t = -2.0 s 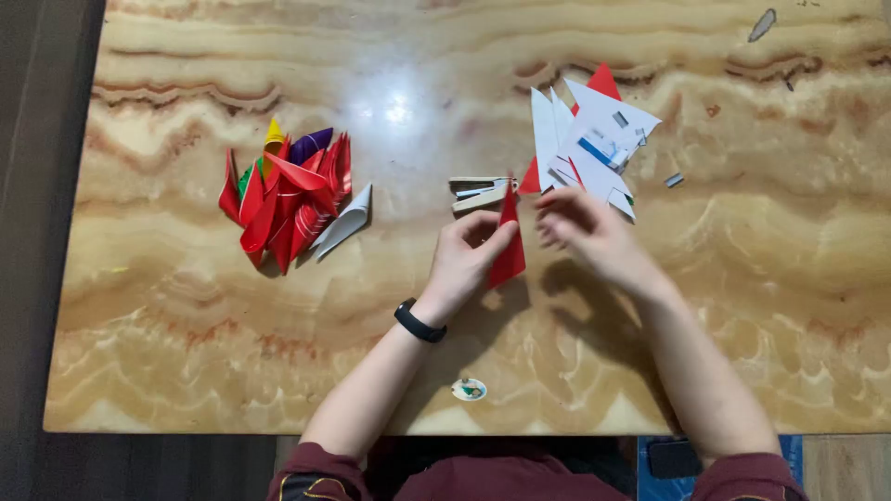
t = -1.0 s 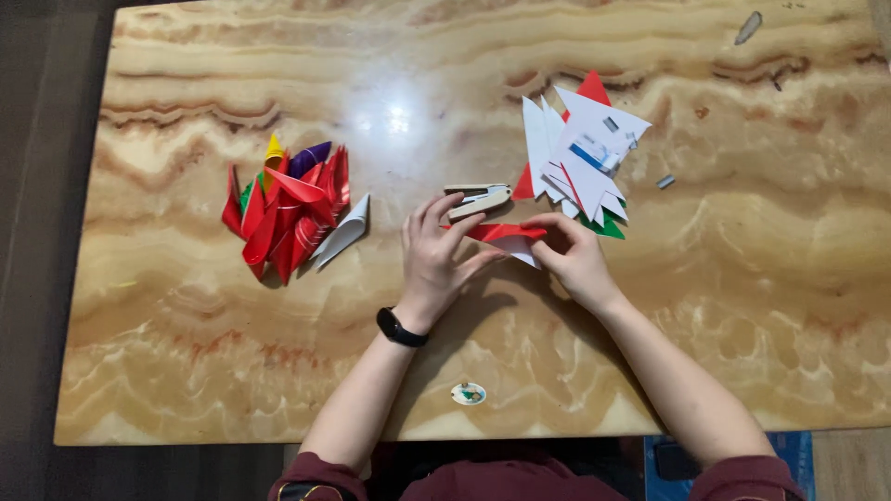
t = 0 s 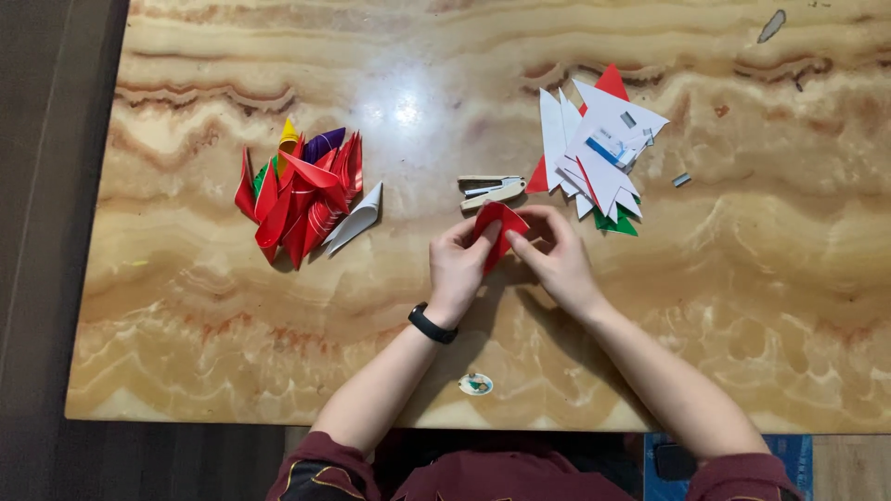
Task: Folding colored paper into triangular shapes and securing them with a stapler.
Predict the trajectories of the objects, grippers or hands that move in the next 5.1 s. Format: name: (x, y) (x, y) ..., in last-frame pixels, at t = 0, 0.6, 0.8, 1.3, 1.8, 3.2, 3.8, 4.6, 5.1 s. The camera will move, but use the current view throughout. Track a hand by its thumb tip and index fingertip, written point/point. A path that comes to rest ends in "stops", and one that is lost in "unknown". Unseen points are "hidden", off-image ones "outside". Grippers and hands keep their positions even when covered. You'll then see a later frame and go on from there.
red folded paper triangle: (498, 228) (508, 220) (511, 252) (517, 263) (513, 266) (514, 264) (517, 264) (524, 270) (521, 270)
left hand: (497, 228)/(495, 215) (501, 216)/(501, 209) (489, 247)/(470, 200) (510, 254)/(508, 225) (506, 249)/(506, 218) (507, 234)/(503, 222) (511, 241)/(497, 217) (518, 246)/(515, 230) (513, 247)/(511, 226)
right hand: (509, 240)/(518, 211) (532, 209)/(537, 200) (532, 241)/(534, 235) (525, 237)/(522, 231) (514, 244)/(509, 239) (532, 265)/(519, 243) (535, 256)/(526, 243) (542, 259)/(540, 255) (527, 253)/(527, 241)

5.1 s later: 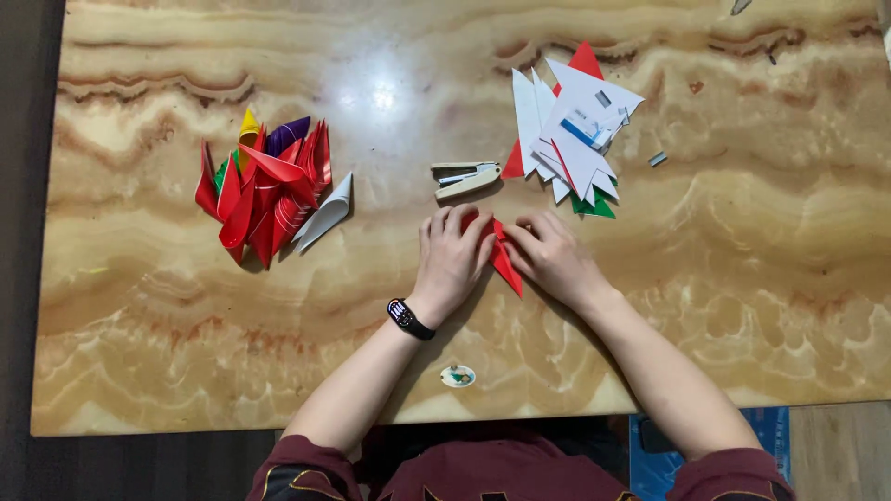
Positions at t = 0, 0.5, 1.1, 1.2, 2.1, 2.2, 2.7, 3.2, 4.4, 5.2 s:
red folded paper triangle: (503, 259) (489, 222) (462, 227) (467, 231) (468, 198) (467, 192) (487, 191) (495, 196) (510, 201) (483, 192)
left hand: (494, 236)/(491, 215) (475, 209)/(458, 187) (456, 198)/(461, 176) (466, 203)/(465, 178) (450, 204)/(450, 196) (445, 203)/(443, 193) (459, 218)/(456, 209) (465, 228)/(457, 209) (464, 227)/(463, 207) (446, 209)/(443, 196)
right hand: (508, 242)/(507, 229) (501, 206)/(503, 192) (473, 208)/(464, 193) (471, 208)/(467, 198) (482, 188)/(495, 192) (477, 193)/(484, 190) (490, 194)/(489, 223) (484, 219)/(486, 226) (492, 213)/(494, 216) (482, 226)/(482, 219)

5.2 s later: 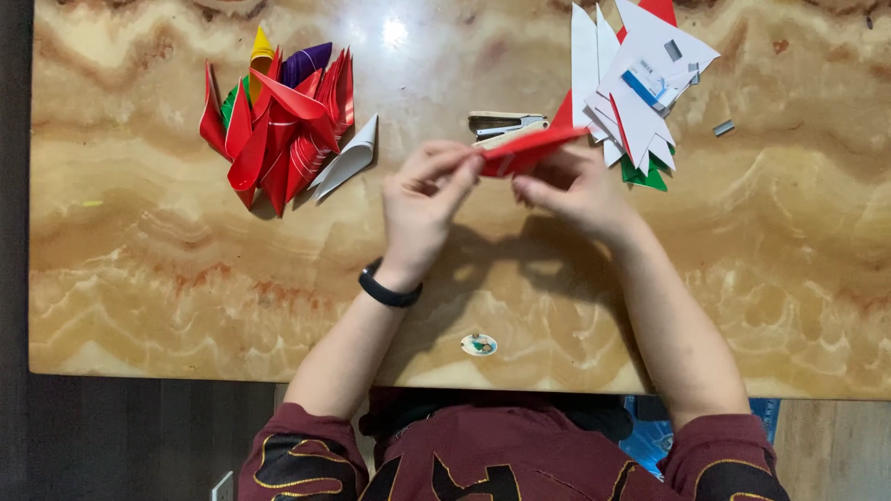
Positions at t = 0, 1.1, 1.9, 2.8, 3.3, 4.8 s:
red folded paper triangle: (523, 149) (513, 134) (534, 155) (479, 104) (505, 150) (540, 179)
cream stapler: (504, 125) (518, 172) (524, 175) (515, 187) (502, 191) (515, 175)
left hand: (479, 165)/(477, 149) (460, 151)/(459, 135) (501, 191)/(488, 150) (452, 149)/(452, 134) (484, 175)/(488, 151) (503, 196)/(513, 171)
right hand: (516, 189)/(516, 180) (512, 209)/(509, 162) (510, 197)/(511, 167) (520, 213)/(513, 168) (506, 204)/(495, 177) (517, 205)/(550, 231)

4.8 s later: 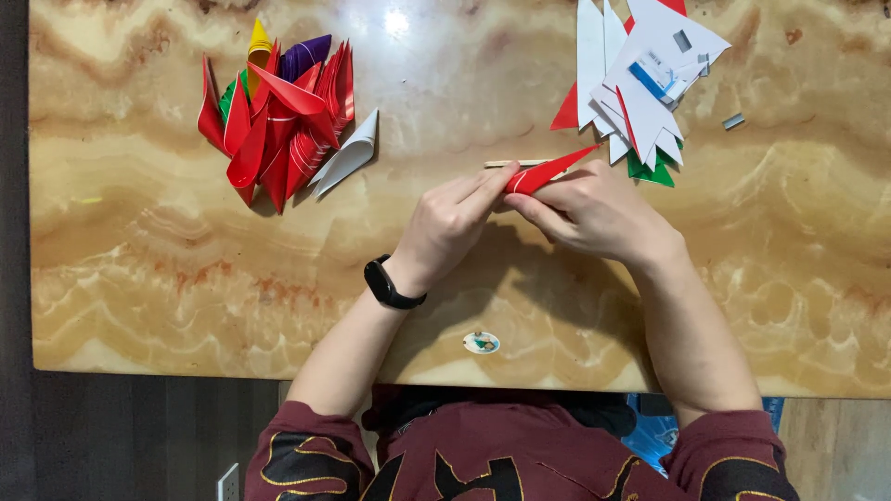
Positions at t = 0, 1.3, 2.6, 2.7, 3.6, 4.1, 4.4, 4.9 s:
red folded paper triangle: (543, 173) (466, 203) (206, 98) (204, 103) (207, 141) (210, 173) stops
cream stapler: (518, 168) (529, 178) (471, 200) (497, 180) stops
red and white paper triangle: (639, 118) (639, 118) (639, 118) (639, 118) (639, 118) (624, 105) (616, 113) (595, 150)
blue and white staple box: (651, 77) (651, 77) (651, 77) (651, 77) (651, 77) (651, 77) (651, 77) (610, 101)
left hand: (505, 189)/(516, 164) (399, 127)/(451, 145) (207, 96)/(206, 119) (194, 84)/(206, 121) (230, 96)/(244, 91) (371, 102)/(381, 96) (574, 119)/(575, 92) (577, 188)/(592, 124)
right hand: (520, 199)/(554, 226) (480, 233)/(494, 233) (507, 205)/(484, 175) (531, 193)/(524, 167) (628, 118)/(637, 96) (657, 109)/(655, 104) (648, 105)/(653, 98) (613, 124)/(619, 80)

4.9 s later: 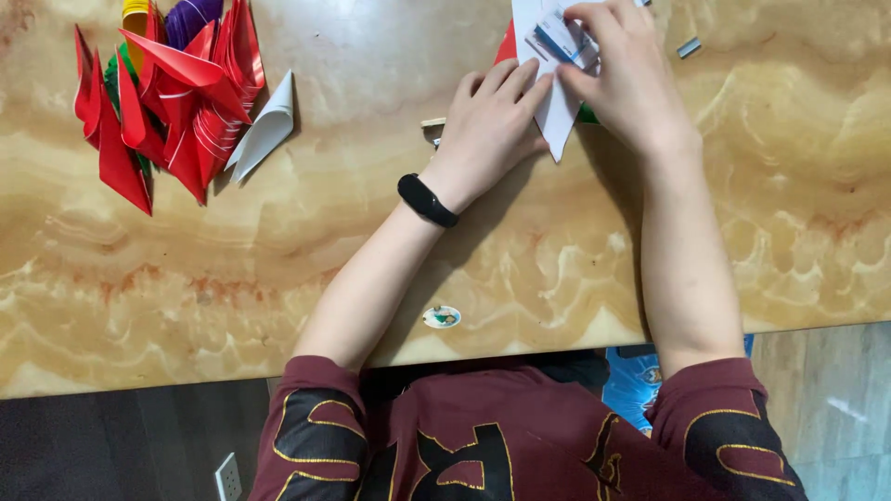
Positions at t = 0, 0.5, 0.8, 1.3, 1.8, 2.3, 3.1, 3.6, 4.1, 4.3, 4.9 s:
cream stapler: (434, 132) (434, 132) (434, 132) (434, 132) (471, 97) outside (560, 39) stops
red and white paper triangle: (554, 100) (566, 97) (569, 95) (445, 58) (324, 95) (455, 149) (472, 162) (453, 177) (458, 182) stops
blue and white staple box: (562, 42) (580, 32) (592, 26) (563, 40) (536, 49) stops
left hand: (540, 143)/(548, 71) (538, 108)/(548, 78) (535, 102)/(542, 84) (417, 32)/(407, 13) (324, 88)/(299, 53) (444, 181)/(445, 158) (460, 190)/(432, 136) (439, 184)/(443, 169) (451, 182)/(445, 172) stops
right hand: (570, 69)/(572, 17) (595, 55)/(596, 20) (605, 41)/(614, 30) (575, 52)/(583, 9) (492, 119)/(480, 90) outside (485, 179)/(492, 165) (474, 190)/(479, 121) (488, 159)/(488, 156) stops

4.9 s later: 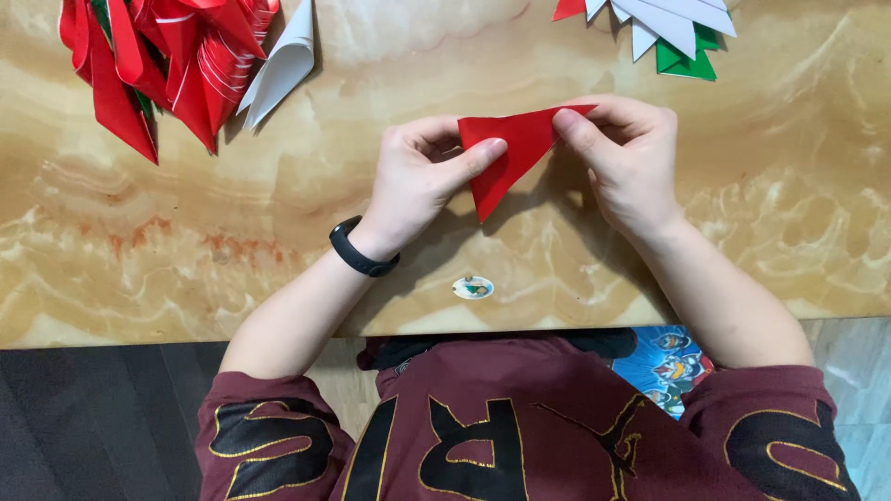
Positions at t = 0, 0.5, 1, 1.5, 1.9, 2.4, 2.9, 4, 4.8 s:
red and white paper triangle: (511, 150) (510, 150) (517, 132) (473, 178) (466, 207) (466, 212) (464, 178) (464, 141) (525, 89)
left hand: (502, 149)/(495, 133) (480, 152)/(476, 144) (468, 150)/(460, 132) (473, 173)/(474, 151) (475, 172)/(479, 159) (478, 179)/(482, 165) (474, 156)/(472, 123) (451, 115)/(450, 110) (512, 155)/(520, 125)
right hand: (557, 113)/(557, 110) (553, 150)/(551, 90) (581, 105)/(599, 99) (495, 171)/(486, 129) (510, 152)/(507, 138) (516, 136)/(516, 124) (484, 134)/(489, 130) (496, 181)/(503, 111) (521, 126)/(532, 139)

